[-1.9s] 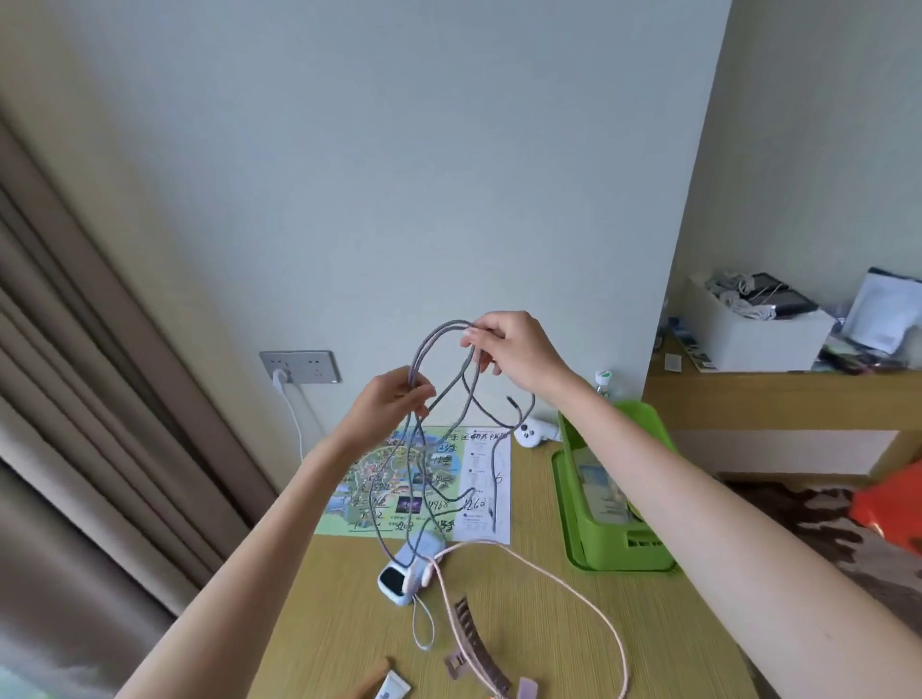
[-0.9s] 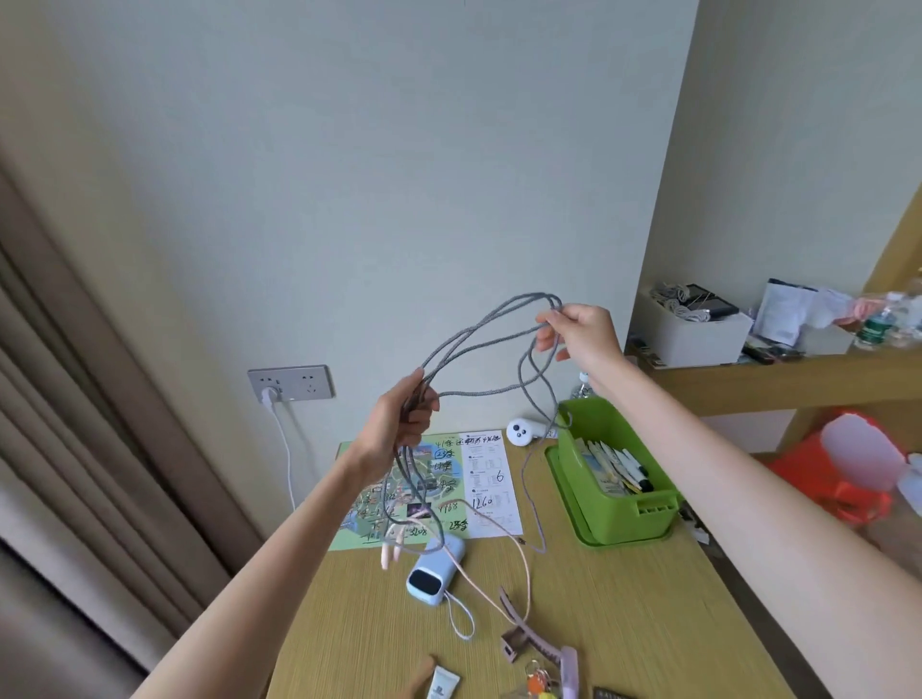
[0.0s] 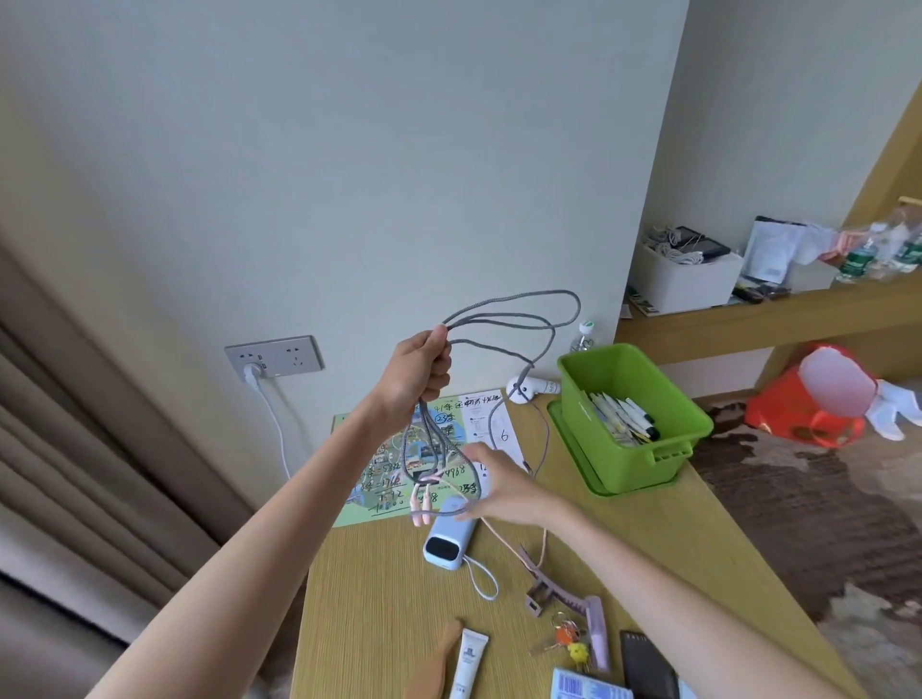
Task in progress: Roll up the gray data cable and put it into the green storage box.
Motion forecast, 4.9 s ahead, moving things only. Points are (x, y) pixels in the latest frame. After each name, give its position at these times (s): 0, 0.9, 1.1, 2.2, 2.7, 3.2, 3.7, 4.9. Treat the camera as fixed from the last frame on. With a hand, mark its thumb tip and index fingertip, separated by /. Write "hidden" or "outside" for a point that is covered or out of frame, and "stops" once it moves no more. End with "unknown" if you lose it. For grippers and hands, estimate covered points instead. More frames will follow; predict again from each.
gray data cable: (461, 368) (428, 416) (446, 428) (448, 419) (447, 420) (453, 421) (494, 362) (416, 269)
pink cable: (475, 504) (469, 401) (472, 399) (618, 497) (516, 441) stops
left hand: (444, 327)/(437, 352) (421, 382)/(416, 406) (446, 396)/(440, 417) (439, 403)/(436, 425) (441, 408)/(438, 429) (442, 413)/(442, 434) (479, 317)/(487, 321) (294, 199)/(318, 220)
right hand: (458, 519)/(457, 461) (497, 369)/(481, 384) (501, 372)/(487, 386) (577, 482)/(579, 502) (530, 521)/(531, 515) (518, 442)/(532, 467) (540, 313)/(528, 326) (427, 257)/(429, 281)

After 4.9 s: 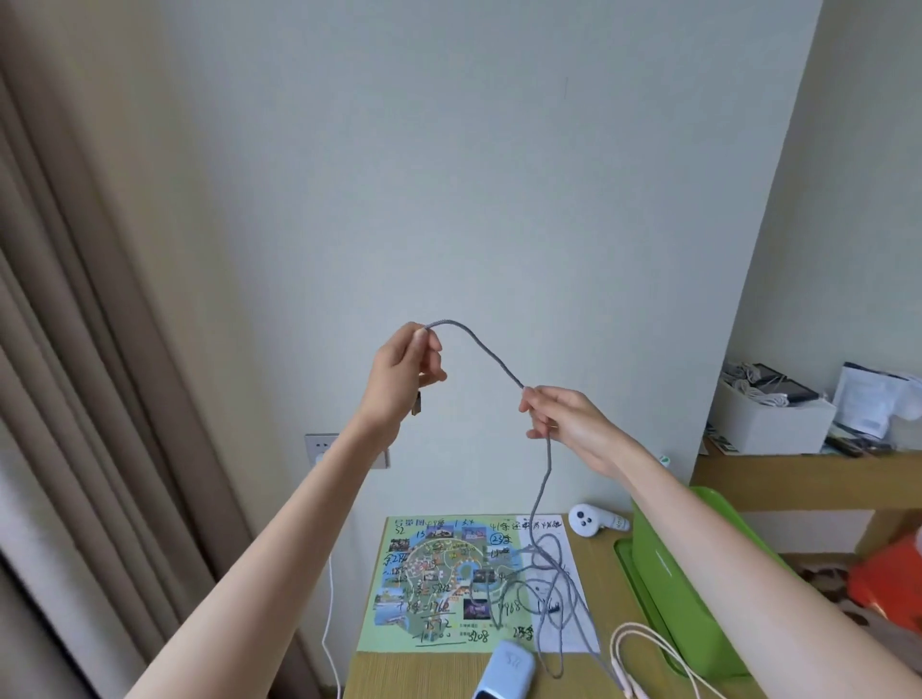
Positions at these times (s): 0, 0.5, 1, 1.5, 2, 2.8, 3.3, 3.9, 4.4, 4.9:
gray data cable: (516, 404) (454, 356) (448, 359) (465, 351) (441, 327) (402, 339) (402, 349) (446, 365) (432, 343) (400, 343)
left hand: (421, 335)/(439, 355) (399, 294)/(412, 319) (393, 298)/(417, 311) (459, 346)/(473, 369) (433, 318)/(456, 321) (403, 323)/(404, 328) (399, 328)/(396, 349) (443, 363)/(443, 383) (436, 328)/(461, 335) (408, 320)/(414, 338)
right hand: (524, 391)/(523, 413) (455, 350)/(470, 378) (483, 345)/(486, 357) (471, 314)/(478, 325) (462, 333)/(469, 369) (449, 357)/(473, 385) (460, 329)/(462, 345) (465, 317)/(466, 338) (444, 349)/(453, 386) (453, 365)/(475, 391)

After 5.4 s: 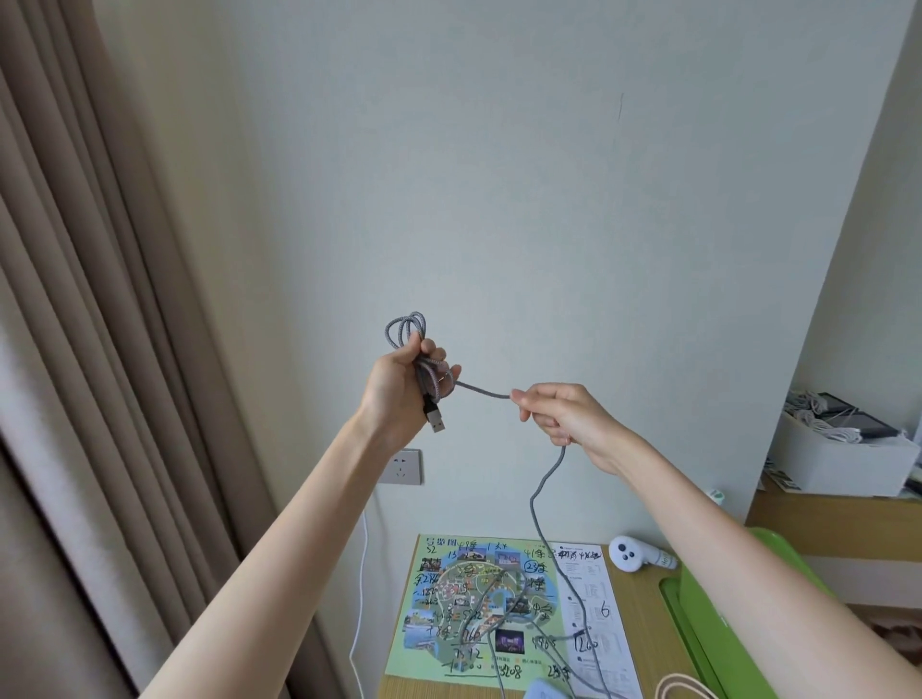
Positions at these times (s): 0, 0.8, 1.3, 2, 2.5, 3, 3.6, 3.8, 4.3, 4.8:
gray data cable: (421, 363) (491, 426) (487, 428) (498, 443) (490, 396) (469, 383) (467, 410) (496, 424) (498, 412) (492, 390)
left hand: (422, 336)/(428, 352) (496, 404)/(491, 437) (492, 420)/(489, 445) (502, 428)/(501, 460) (483, 383)/(511, 395) (459, 368)/(481, 381) (464, 389)/(477, 414) (495, 402)/(505, 434) (501, 395)/(505, 426) (495, 374)/(513, 401)
right hand: (510, 394)/(527, 419) (508, 380)/(506, 399) (502, 409)/(503, 414) (517, 404)/(519, 419) (509, 393)/(514, 435) (501, 417)/(514, 457) (518, 396)/(525, 408) (512, 389)/(517, 397) (535, 364)/(531, 395) (502, 381)/(510, 424)

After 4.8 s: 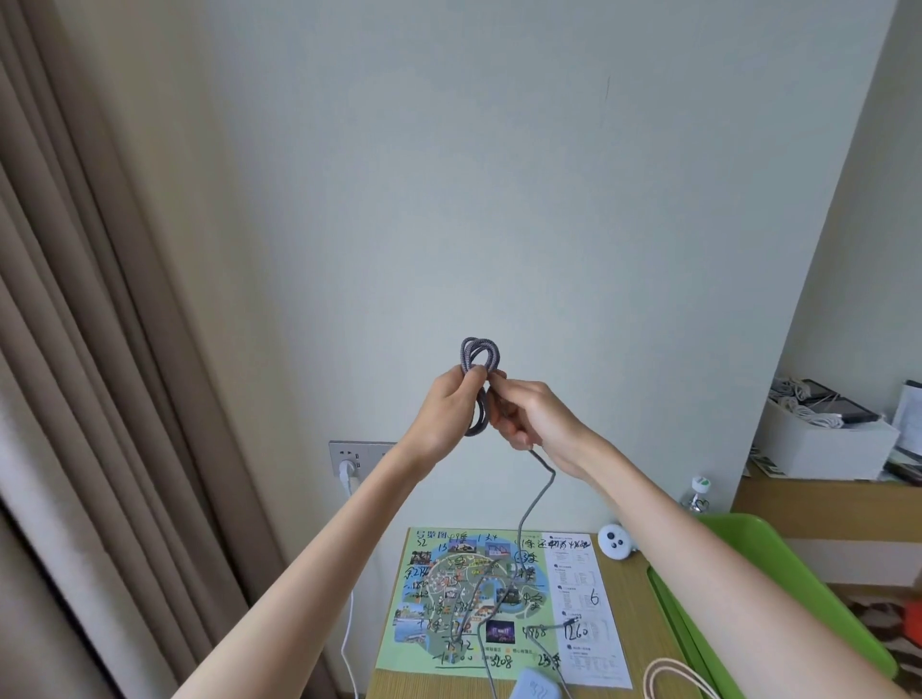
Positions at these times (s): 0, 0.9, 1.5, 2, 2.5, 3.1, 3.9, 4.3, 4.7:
gray data cable: (478, 382) (430, 368) (492, 420) (471, 383) (481, 386) (420, 368) (486, 416) (465, 376) (466, 378)
left hand: (480, 366)/(500, 392) (428, 339)/(443, 364) (507, 398)/(507, 430) (473, 362)/(496, 380) (487, 369)/(504, 385) (412, 338)/(424, 349) (508, 393)/(517, 418) (466, 351)/(491, 351) (475, 356)/(488, 374)
right hand: (488, 373)/(497, 416) (494, 406)/(520, 431) (499, 372)/(513, 382) (519, 360)/(510, 404) (482, 387)/(496, 433) (493, 418)/(513, 439) (500, 355)/(501, 367) (510, 367)/(514, 412) (480, 385)/(500, 435)

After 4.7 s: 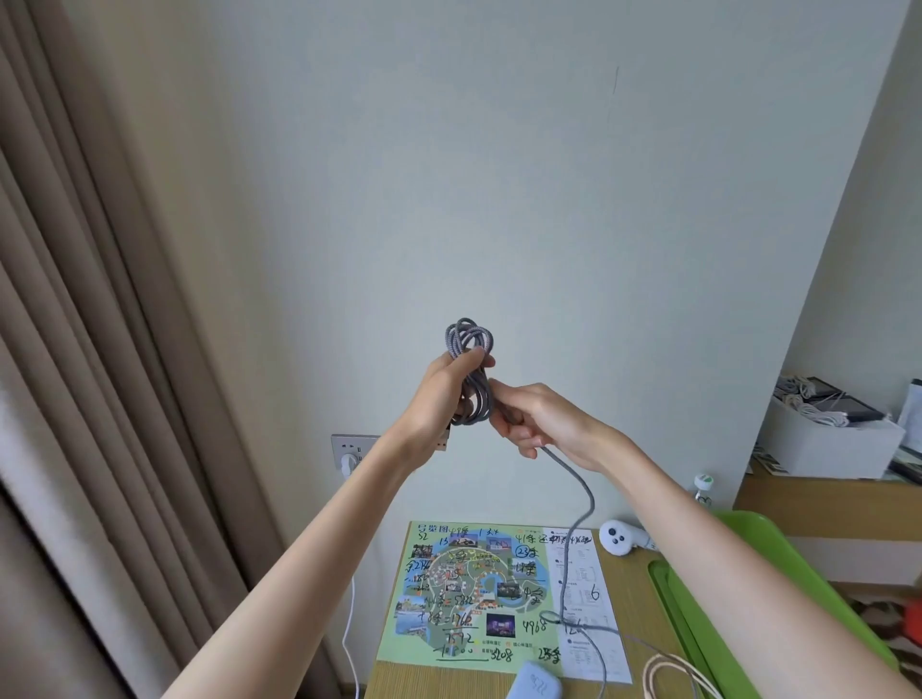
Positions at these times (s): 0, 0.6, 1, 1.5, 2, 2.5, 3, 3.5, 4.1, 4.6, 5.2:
gray data cable: (470, 372) (413, 370) (491, 431) (451, 372) (421, 374) (450, 408) (455, 390) (444, 383) (408, 390) (484, 431) (462, 382)
left hand: (479, 350)/(491, 368) (412, 334)/(433, 360) (509, 389)/(522, 430) (454, 336)/(476, 345) (411, 343)/(436, 346) (466, 370)/(471, 398) (461, 361)/(490, 372) (449, 359)/(467, 377) (417, 359)/(432, 384) (515, 421)/(507, 439) (486, 363)/(497, 369)
right hand: (484, 379)/(503, 430) (539, 374)/(546, 393) (503, 366)/(504, 386) (518, 387)/(519, 429) (500, 418)/(518, 457) (514, 372)/(505, 389) (508, 370)/(505, 403) (466, 391)/(477, 434) (515, 390)/(519, 404) (489, 365)/(495, 382) (488, 378)/(494, 416)

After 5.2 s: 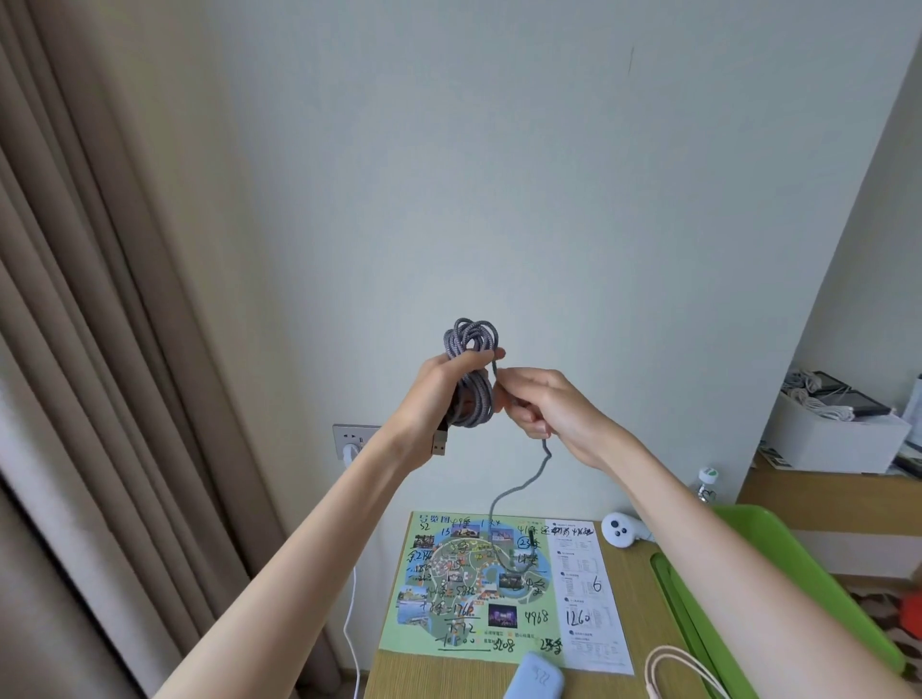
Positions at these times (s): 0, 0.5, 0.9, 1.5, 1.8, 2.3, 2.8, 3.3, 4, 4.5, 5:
gray data cable: (470, 373) (424, 357) (449, 403) (478, 393) (481, 393) (439, 383) (506, 446) (513, 435) (494, 396) (481, 387) (529, 429)
left hand: (496, 354)/(506, 360) (425, 321)/(435, 333) (471, 375)/(471, 405) (501, 380)/(497, 393) (500, 380)/(511, 392) (455, 362)/(465, 378) (538, 463)/(518, 452) (532, 456)/(501, 456) (513, 391)/(474, 395) (493, 374)/(485, 381) (545, 423)/(528, 420)
right hand: (497, 369)/(502, 408) (516, 376)/(533, 419) (522, 375)/(524, 392) (528, 364)/(520, 402) (498, 383)/(506, 432) (516, 408)/(544, 429) (494, 387)/(511, 403) (489, 380)/(513, 397) (506, 421)/(506, 421) (524, 385)/(514, 383) (560, 433)/(560, 433)

